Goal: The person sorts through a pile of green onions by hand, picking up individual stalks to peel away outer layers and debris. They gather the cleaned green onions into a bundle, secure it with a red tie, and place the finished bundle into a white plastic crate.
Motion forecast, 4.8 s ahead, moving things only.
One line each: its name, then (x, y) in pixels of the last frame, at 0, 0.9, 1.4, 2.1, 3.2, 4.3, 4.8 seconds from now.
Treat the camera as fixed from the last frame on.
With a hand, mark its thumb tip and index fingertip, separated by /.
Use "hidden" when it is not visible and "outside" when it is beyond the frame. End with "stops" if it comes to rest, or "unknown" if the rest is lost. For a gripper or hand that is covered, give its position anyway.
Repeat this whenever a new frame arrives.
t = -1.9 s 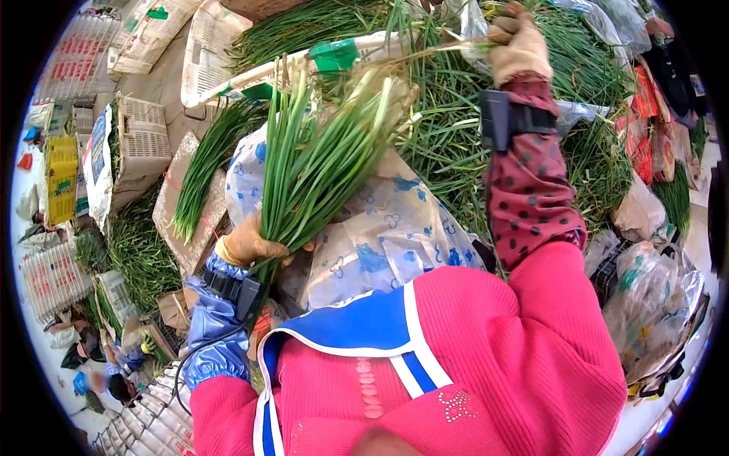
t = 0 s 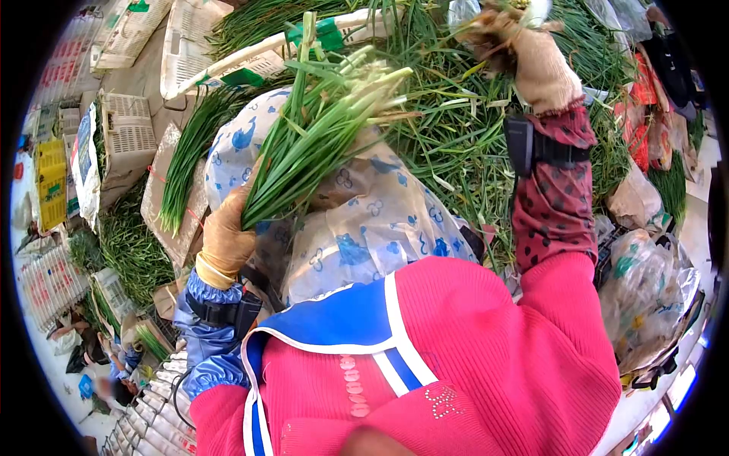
bunch of green onions: (305, 142) (302, 162) (305, 161) (292, 175) (293, 165) (310, 166) (307, 172)
left hand: (252, 217)/(257, 177) (229, 219)/(283, 172) (223, 223)/(286, 177) (222, 253)/(254, 188) (240, 239)/(234, 169) (276, 247)/(281, 202) (271, 256)/(281, 213)
right hand: (500, 11)/(484, 7) (470, 83)/(468, 79) (397, 116)/(390, 101) (361, 91)/(367, 75) outside (316, 49)/(324, 30) (348, 87)/(341, 77)

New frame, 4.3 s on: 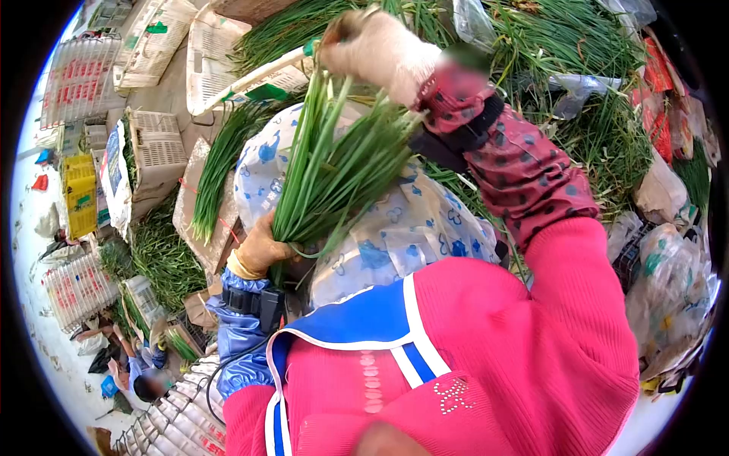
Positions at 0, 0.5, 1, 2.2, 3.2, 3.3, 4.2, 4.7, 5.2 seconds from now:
bunch of green onions: (328, 171) (328, 178) (330, 184) (319, 182) (317, 185) (313, 190) (334, 170) (325, 179) (318, 179)
left hand: (300, 249)/(305, 207) (295, 258)/(305, 217) (296, 262)/(306, 230) (296, 263)/(302, 227) (289, 264)/(298, 224) (289, 262)/(291, 220) (325, 189)/(316, 160) (300, 165)/(313, 158) (290, 168)/(309, 156)
right hand: (323, 63)/(330, 45) (356, 95)/(350, 87) (333, 95)/(336, 90) (423, 15)/(430, 11) (430, 112)/(413, 79) (390, 135)/(374, 97) (366, 99)/(336, 74) outside (370, 141)/(371, 98)

